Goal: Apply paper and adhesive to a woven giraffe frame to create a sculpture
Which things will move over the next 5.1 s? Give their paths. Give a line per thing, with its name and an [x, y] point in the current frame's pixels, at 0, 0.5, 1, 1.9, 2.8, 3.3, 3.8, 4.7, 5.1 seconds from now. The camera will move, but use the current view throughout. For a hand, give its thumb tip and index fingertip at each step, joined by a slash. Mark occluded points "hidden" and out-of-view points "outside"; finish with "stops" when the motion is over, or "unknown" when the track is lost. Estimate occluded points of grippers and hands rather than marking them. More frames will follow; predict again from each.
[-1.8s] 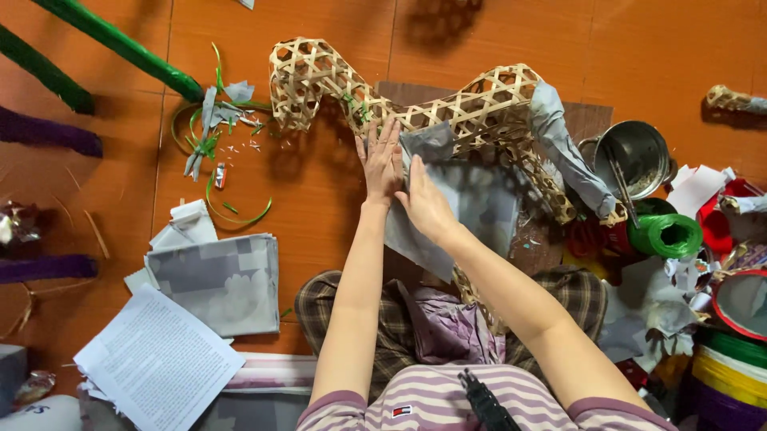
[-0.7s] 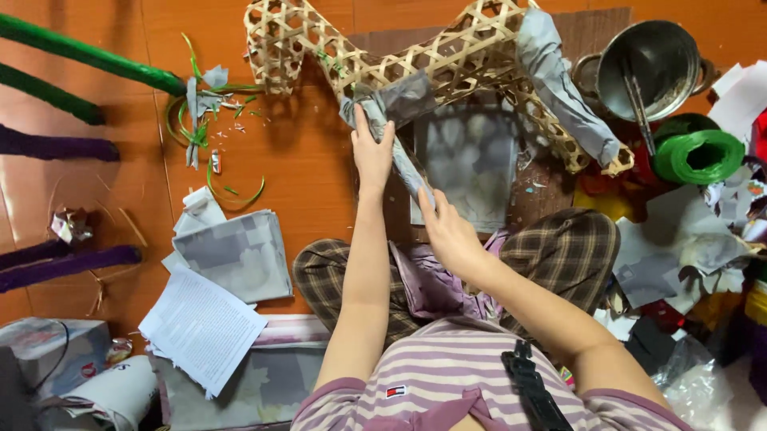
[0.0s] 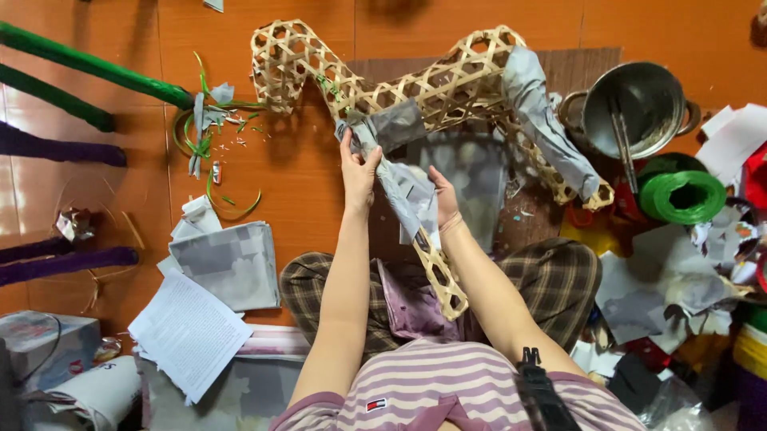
woven bamboo giraffe frame: [413, 91] [409, 62] [412, 31] [431, 32] [423, 83] outside [244, 84] [263, 85] [263, 85]
grey paper sheet: [401, 192] [387, 137] [391, 105] [405, 111] [416, 168] [361, 91] [350, 66] [361, 149] [361, 149]
grey paper sheet: [465, 180] [465, 180] [465, 180] [465, 180] [465, 180] [465, 180] [465, 180] [465, 180] [499, 191]
pair of glue applicator sticks: [623, 144] [623, 144] [623, 144] [623, 144] [623, 144] [623, 144] [623, 144] [655, 90] [653, 129]
left hand: [380, 146]/[345, 128] [380, 153]/[389, 153] [414, 152]/[414, 154] [389, 83]/[381, 89] [364, 133]/[354, 131] [338, 240]/[348, 209] [386, 225]/[361, 186] [418, 206]/[406, 195] [416, 215]/[407, 217]
right hand: [432, 166]/[408, 167] [408, 129]/[402, 127] [398, 123]/[399, 105] [418, 150]/[419, 157] [443, 225]/[441, 206] [437, 220]/[417, 209] [465, 249]/[463, 227] [642, 117]/[649, 112] [631, 146]/[632, 147]

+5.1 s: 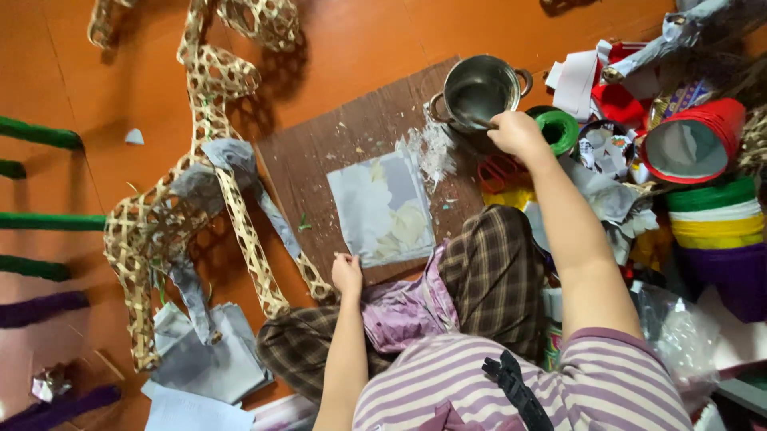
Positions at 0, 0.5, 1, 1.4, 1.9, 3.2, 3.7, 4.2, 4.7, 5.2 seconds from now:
woven bamboo giraffe frame: [180, 198] [180, 198] [180, 198] [180, 198] [180, 198] [180, 198] [180, 198] [180, 198] [180, 198] [214, 227]
grey paper sheet: [378, 210] [377, 200] [377, 195] [376, 197] [383, 204] [376, 196] [376, 196] [384, 202] [368, 209] [430, 276]
pair of glue applicator sticks: [479, 122] [483, 134] [402, 216] [354, 230] [383, 271] [353, 203] [419, 162] [477, 106] [477, 133] [477, 133]
left hand: [359, 256]/[352, 260] [359, 246]/[355, 249] [362, 246]/[357, 248] [363, 243]/[360, 244] [353, 249]/[360, 247] [360, 242]/[362, 241] [359, 241]/[357, 239] [370, 240]/[367, 244] [312, 244]/[317, 238] [321, 241]/[314, 239]
right hand: [489, 137]/[492, 136] [495, 162]/[485, 157] [445, 234]/[422, 215] [400, 254]/[375, 238] [422, 298]/[405, 279] [380, 218]/[379, 216] [428, 180]/[426, 183] [476, 116]/[476, 105] [381, 204]/[374, 211] [441, 282]/[424, 298]

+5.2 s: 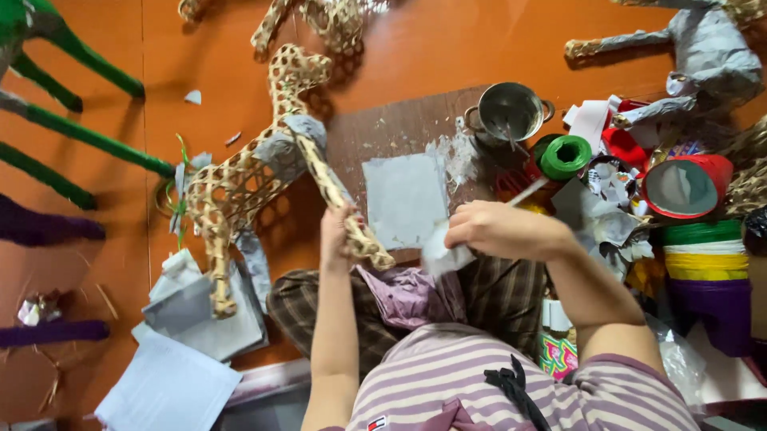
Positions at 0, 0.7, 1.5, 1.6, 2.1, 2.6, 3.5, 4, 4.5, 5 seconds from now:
grey paper sheet: [449, 245] [375, 223] [350, 189] [345, 188] [347, 190] [335, 171] [329, 202] [330, 188] [335, 185] [331, 174]
left hand: [349, 203]/[342, 203] [347, 222]/[336, 207] [300, 206]/[295, 179] [291, 214]/[287, 181] [314, 203]/[300, 198] [305, 209]/[285, 206] [313, 142]/[302, 121] [331, 159]/[301, 143] [325, 154]/[297, 140] [348, 205]/[336, 206]
right hand: [468, 237]/[449, 248] [331, 169]/[348, 170] [333, 122]/[349, 131] [333, 121]/[349, 130] [335, 119]/[350, 122] [338, 218]/[326, 190] [318, 185]/[320, 161] [348, 195]/[340, 196] [362, 177]/[342, 177] [354, 169]/[351, 170]

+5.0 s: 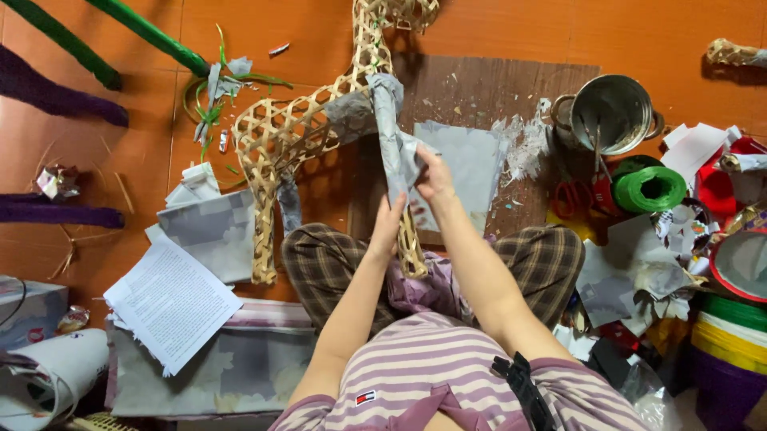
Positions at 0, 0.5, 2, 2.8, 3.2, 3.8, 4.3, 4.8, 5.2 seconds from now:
woven bamboo giraffe frame: [314, 117] [327, 96] [306, 97] stops
grey paper sheet: [395, 146] [399, 117] [377, 128] stops
grey paper sheet: [465, 170] [465, 170] [465, 170] [505, 178] [489, 173] [450, 175] [441, 179] [467, 179] [458, 191]
pair of glue applicator sticks: [597, 150] [597, 150] [597, 150] [640, 145] [612, 138] [481, 167] [433, 231] [451, 243] [454, 175]
left hand: [407, 188]/[390, 182] [400, 183]/[406, 182] [413, 204]/[416, 199] [427, 221]/[419, 212] [421, 216]/[416, 209] [416, 209]/[414, 205] [417, 203]/[423, 206] [424, 198]/[422, 199] [416, 203]/[416, 202]
right hand: [419, 145]/[414, 144] [388, 153]/[389, 149] [447, 215]/[445, 194] [637, 156]/[642, 157] [602, 171]/[598, 171] [497, 207]/[487, 182] [453, 272]/[444, 247] [477, 269]/[476, 246] [470, 211]/[466, 187]

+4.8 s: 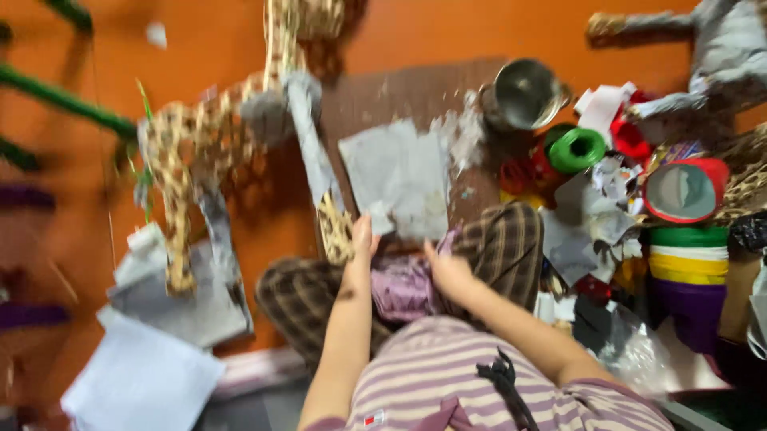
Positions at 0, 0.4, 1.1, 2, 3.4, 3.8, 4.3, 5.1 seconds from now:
woven bamboo giraffe frame: [228, 126] [228, 126] [228, 126] [228, 126] [280, 151] [270, 130] [282, 110] [282, 110]
grey paper sheet: [389, 174] [378, 188] [371, 183] [373, 203] [419, 333] [391, 294] [313, 237] [327, 223]
pair of glue applicator sticks: [407, 243] [391, 180] [351, 182] [487, 137] stops
left hand: [371, 210]/[370, 212] [366, 217]/[366, 217] [359, 216]/[360, 215] [353, 252]/[358, 251] [333, 250]/[316, 225] [301, 265]/[290, 236] [270, 228]/[250, 207] [287, 183]/[270, 162]
right hand: [439, 259]/[432, 239] [417, 209]/[407, 189] [388, 212]/[373, 192] [373, 234]/[370, 232] [463, 337]/[424, 347] [323, 262]/[310, 258] [261, 170]/[268, 164] [279, 152]/[277, 146]

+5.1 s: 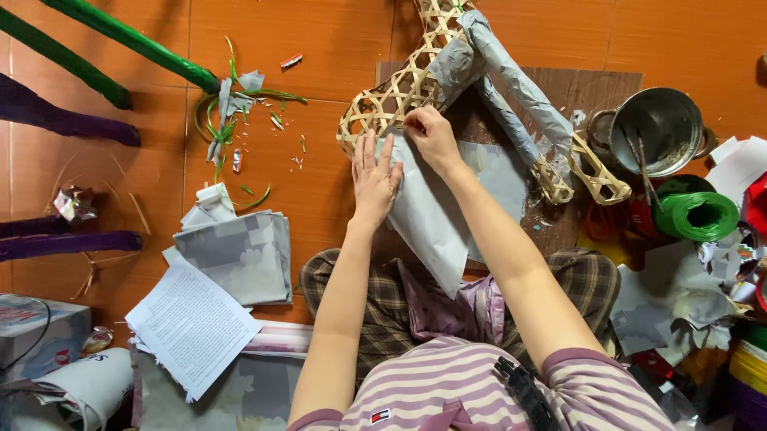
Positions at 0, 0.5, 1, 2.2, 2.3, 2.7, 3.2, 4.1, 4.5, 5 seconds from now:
woven bamboo giraffe frame: [419, 78] [419, 78] [419, 78] [417, 90] [411, 98] [407, 112] [413, 112] [394, 102] [390, 100] [395, 116]
grey paper sheet: [425, 213] [422, 213] [436, 221] [404, 196] [403, 191] [406, 205] [416, 205] [404, 209] [401, 209] [409, 209]
pair of glue applicator sticks: [642, 165] [642, 165] [642, 165] [642, 165] [642, 165] [642, 165] [642, 165] [630, 154] [604, 173] [456, 241]
left hand: [402, 163]/[392, 136] [401, 165]/[391, 139] [406, 173]/[398, 140] [420, 183]/[381, 170] [419, 185]/[395, 176] [422, 190]/[411, 187] [424, 188]/[415, 181] [396, 191]/[408, 187] [389, 189]/[402, 188] [404, 194]/[417, 182]
right hand: [404, 128]/[404, 122] [426, 122]/[425, 123] [412, 181]/[416, 154] [412, 243]/[418, 216] [408, 260]/[424, 223] [432, 222]/[438, 215] [430, 195]/[435, 191] [635, 176]/[643, 170] [607, 210]/[600, 206] [494, 275]/[481, 251]

